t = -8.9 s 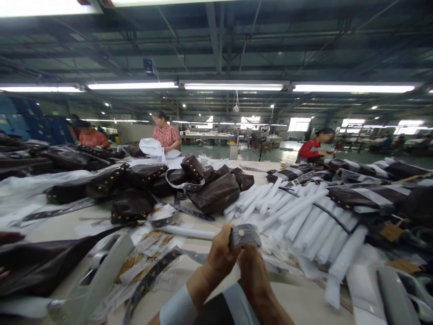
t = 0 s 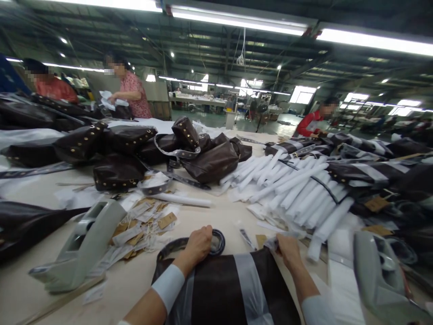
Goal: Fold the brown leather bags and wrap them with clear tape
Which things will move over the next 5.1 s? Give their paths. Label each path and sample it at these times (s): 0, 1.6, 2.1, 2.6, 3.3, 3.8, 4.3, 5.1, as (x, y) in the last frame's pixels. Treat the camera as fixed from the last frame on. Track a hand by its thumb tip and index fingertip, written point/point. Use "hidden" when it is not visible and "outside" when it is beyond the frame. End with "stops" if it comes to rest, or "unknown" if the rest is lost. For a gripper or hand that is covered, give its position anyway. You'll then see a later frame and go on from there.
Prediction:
brown leather bag with strap: (227, 287) hidden hidden (234, 296) (233, 299) (234, 294) (232, 291) (236, 279)

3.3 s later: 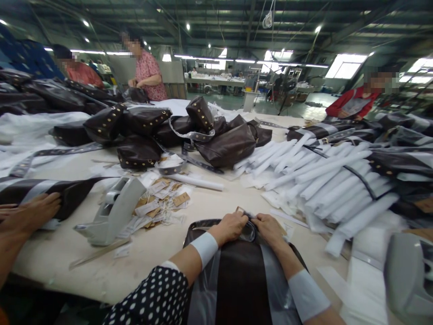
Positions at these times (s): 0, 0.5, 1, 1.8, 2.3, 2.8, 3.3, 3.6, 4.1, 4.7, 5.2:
brown leather bag with strap: (240, 275) (242, 272) (240, 268) (245, 259) (241, 259) (239, 264) (240, 269) stops
strip of clear tape: hidden hidden hidden hidden (282, 209) (302, 201) (309, 209) (262, 230) (250, 228) (246, 229) (243, 229)
right hand: (253, 220)/(255, 227) (254, 217)/(256, 227) (255, 227)/(250, 225) (279, 225)/(274, 220) (287, 220)/(291, 219) (304, 211)/(305, 215) (295, 217)/(297, 215) (262, 232)/(267, 226) (255, 230)/(253, 236) (252, 238)/(246, 239) (248, 236)/(244, 242)

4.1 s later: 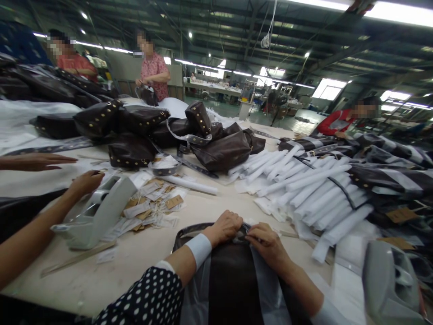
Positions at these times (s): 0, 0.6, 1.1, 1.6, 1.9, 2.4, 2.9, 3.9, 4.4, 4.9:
right hand: (248, 235)/(246, 241) (246, 243)/(239, 244) (242, 241)/(238, 247) (241, 247)/(237, 252) (242, 239)/(240, 247) (242, 235)/(238, 239) (243, 233)/(240, 237) (239, 221)/(235, 220) (239, 220)/(242, 221) (242, 225)/(241, 223)

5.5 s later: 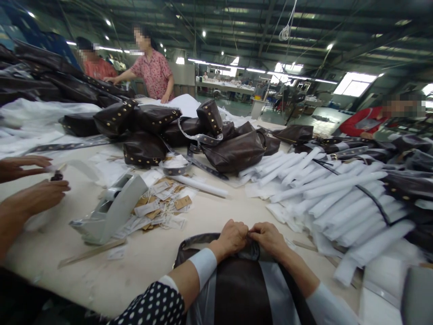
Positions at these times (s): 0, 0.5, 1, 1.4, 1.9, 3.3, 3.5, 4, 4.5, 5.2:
brown leather bag with strap: (237, 285) (241, 284) (242, 284) (242, 282) (239, 289) (249, 279) (250, 279) (250, 280) (235, 292) (238, 306)
strip of clear tape: hidden hidden hidden hidden hidden hidden hidden outside (271, 244) hidden
right hand: (251, 235)/(248, 238) (253, 235)/(250, 238) (253, 233)/(251, 236) (252, 230)/(249, 232) (254, 239)/(248, 241) outside outside outside (296, 255)/(294, 258) unknown

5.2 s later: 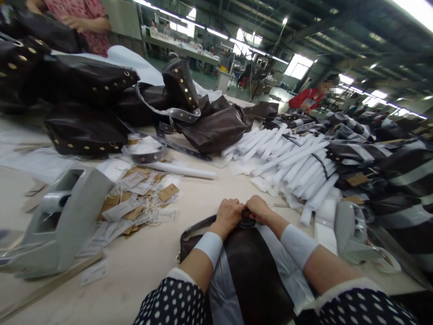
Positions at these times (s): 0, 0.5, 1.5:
brown leather bag with strap: (245, 269) (246, 267) (245, 259)

